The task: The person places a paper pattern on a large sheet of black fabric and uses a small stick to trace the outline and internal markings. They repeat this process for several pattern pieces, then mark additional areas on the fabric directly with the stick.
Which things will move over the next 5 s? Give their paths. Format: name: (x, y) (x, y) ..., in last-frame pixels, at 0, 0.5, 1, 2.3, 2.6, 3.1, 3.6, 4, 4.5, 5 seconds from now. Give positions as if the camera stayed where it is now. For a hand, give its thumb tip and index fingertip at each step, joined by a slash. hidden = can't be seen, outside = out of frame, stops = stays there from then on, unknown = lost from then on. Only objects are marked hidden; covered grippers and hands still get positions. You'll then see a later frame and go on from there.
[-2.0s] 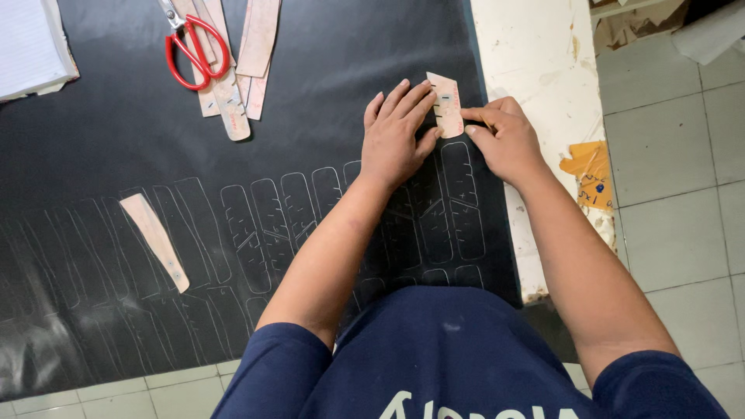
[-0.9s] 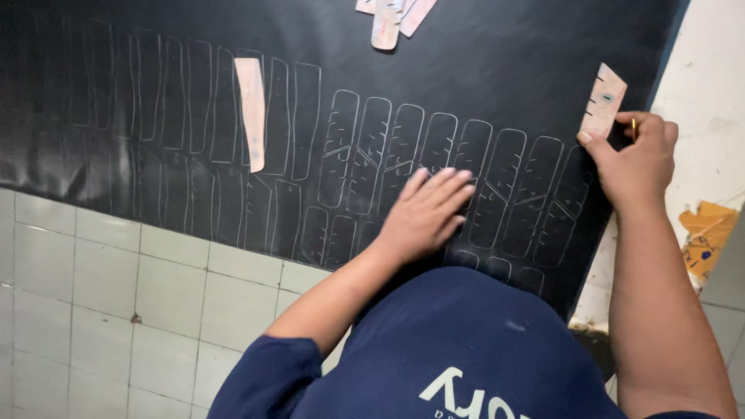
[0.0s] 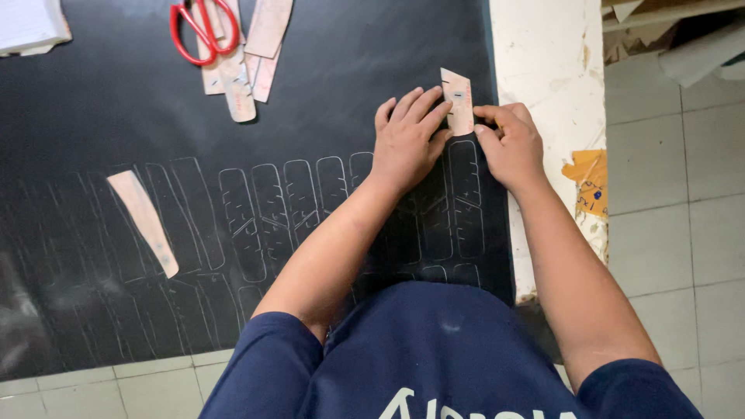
thin yellow tracing stick: hidden hidden hidden (463, 84) (464, 68) (467, 60) (484, 110) (477, 135) (492, 94) (505, 94)
left hand: (447, 135)/(449, 103) (453, 129)/(460, 107) (471, 149)/(467, 122) (470, 150)/(462, 125) (467, 141)/(464, 132) (455, 135)/(463, 126) (447, 125)/(450, 122) (445, 123)/(452, 120) (444, 129)/(449, 123) (440, 127)/(448, 118)
right hand: (479, 130)/(477, 112) (479, 129)/(479, 112) (480, 83)/(480, 86) (454, 87)/(455, 88) (455, 72)/(454, 75) (458, 63)/(457, 63) (484, 107)/(485, 104) (466, 135)/(469, 133) (482, 90)/(480, 88) (494, 96)/(485, 104)

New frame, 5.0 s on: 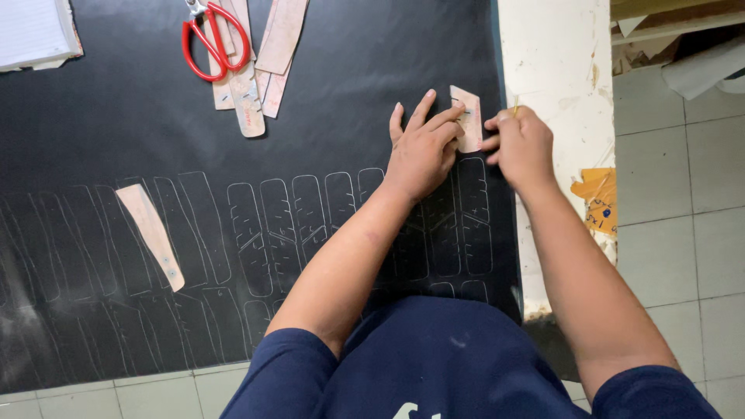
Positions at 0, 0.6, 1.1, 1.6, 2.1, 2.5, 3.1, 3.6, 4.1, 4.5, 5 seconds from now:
short notched paper pattern with slanted end: (468, 120) (436, 122) stops
thin yellow tracing stick: (514, 113) (476, 137) (462, 145) (461, 147) (459, 148) (466, 104) (433, 96) (461, 79) (461, 93) (464, 102) (467, 112)
left hand: (450, 145)/(458, 136) (419, 142)/(418, 120) (426, 149)/(419, 118) (426, 150)/(419, 119) (425, 150)/(419, 118) (445, 166)/(439, 151) (452, 165)/(438, 142) (440, 158)/(444, 145) (437, 158)/(446, 142) (432, 158)/(444, 145) (425, 157)/(438, 145)
right hand: (504, 115)/(494, 122) (469, 147)/(462, 130) (457, 157)/(449, 133) (456, 161)/(450, 135) (453, 165)/(449, 135) (465, 114)/(461, 110) (425, 98)/(426, 100) (452, 77)/(453, 81) (453, 92)/(455, 94) (458, 98)/(457, 100) (460, 106)/(461, 108)

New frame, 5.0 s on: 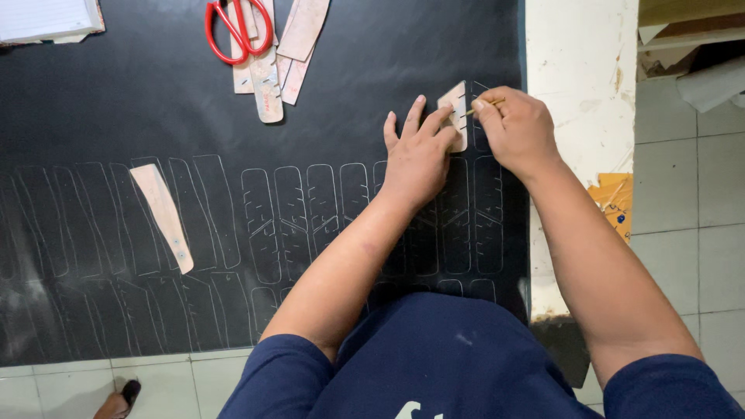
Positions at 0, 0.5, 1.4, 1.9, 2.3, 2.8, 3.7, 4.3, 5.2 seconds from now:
short notched paper pattern with slanted end: (454, 116) (454, 117) (455, 115) (453, 118) (452, 119) (451, 119) (417, 124) stops
thin yellow tracing stick: (485, 107) (482, 123) (463, 145) (479, 112) (499, 112) (494, 118) (444, 148) (442, 149) (455, 118)
left hand: (439, 151)/(453, 139) (443, 147)/(448, 143) (440, 142)/(440, 142) (443, 149)/(441, 145) (437, 148)/(441, 143) (428, 157)/(438, 143) (407, 146)/(405, 119) (405, 146)/(408, 119) (417, 161)/(421, 144)
right hand: (479, 100)/(480, 103) (474, 122)/(471, 120) (453, 149)/(453, 145) (471, 109)/(470, 106) (488, 120)/(476, 123) (471, 125)/(471, 121) (442, 163)/(433, 134) (439, 167)/(433, 133) (447, 121)/(452, 122)

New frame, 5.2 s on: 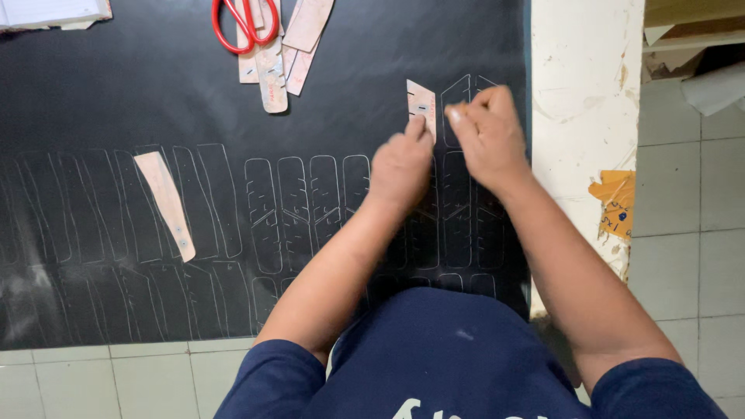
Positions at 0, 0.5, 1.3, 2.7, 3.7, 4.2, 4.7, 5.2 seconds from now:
thin yellow tracing stick: (459, 109) (420, 120) (426, 102) (427, 79) (451, 79) (458, 137) (428, 149) (449, 111)
left hand: (420, 154)/(424, 136) (444, 166)/(435, 155) (444, 155)/(430, 126) (421, 146)/(431, 135) (421, 141)/(421, 131) (414, 147)/(423, 135) stops
right hand: (451, 112)/(456, 113) (408, 123)/(413, 124) (419, 103)/(422, 106) (416, 80)/(423, 85) (443, 76)/(447, 81) (448, 138)/(451, 138) (421, 151)/(423, 146) (442, 111)/(439, 108)

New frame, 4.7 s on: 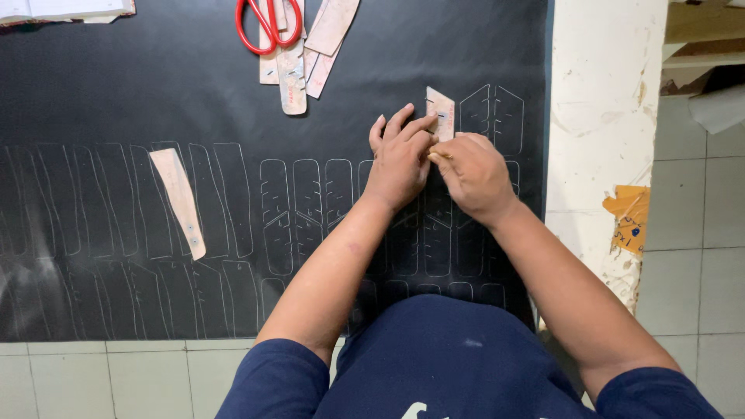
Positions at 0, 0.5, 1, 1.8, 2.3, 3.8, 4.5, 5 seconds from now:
short notched paper pattern with slanted end: (441, 119) (441, 121) (438, 122) (408, 121) stops
thin yellow tracing stick: (441, 156) (463, 119) (485, 145) hidden hidden (405, 84) (433, 86) (431, 90)
left hand: (429, 151)/(433, 143) (426, 152)/(431, 145) (420, 150)/(422, 119) (395, 149)/(395, 122) (393, 150)/(392, 123) (420, 164)/(416, 133) (416, 167)/(414, 133) (406, 153)/(415, 135)
right hand: (434, 158)/(436, 153) (457, 118)/(454, 116) (478, 123)/(465, 121) (427, 164)/(424, 133) (425, 168)/(422, 134) (397, 88)/(399, 88) (423, 86)/(427, 89) (422, 93)/(426, 90)

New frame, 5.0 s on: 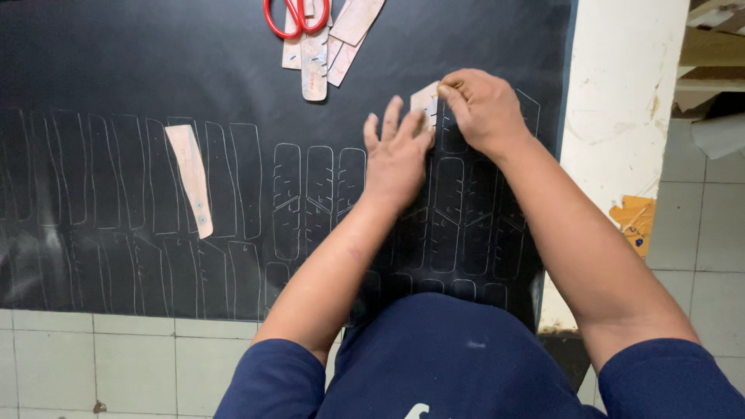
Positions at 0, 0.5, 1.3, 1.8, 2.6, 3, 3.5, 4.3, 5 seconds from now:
short notched paper pattern with slanted end: (425, 113) (425, 115) (425, 116) (426, 112) (425, 117) (425, 116) (423, 115) (412, 116) (371, 119)
thin yellow tracing stick: (451, 86) (449, 108) (452, 135) (422, 144) (464, 114) (496, 210) (494, 208) (496, 202) (497, 201)
left hand: (419, 148)/(429, 131) (418, 140)/(412, 135) (407, 143)/(417, 135) (408, 144)/(416, 135) (417, 142)/(413, 135) (430, 152)/(436, 120) (430, 153)/(436, 122) (412, 132)/(418, 120) (355, 186)/(356, 161)
right hand: (441, 88)/(445, 86) (442, 108)/(442, 105) (447, 136)/(447, 133) (417, 146)/(418, 140) (456, 114)/(458, 116) (492, 208)/(497, 190) stops

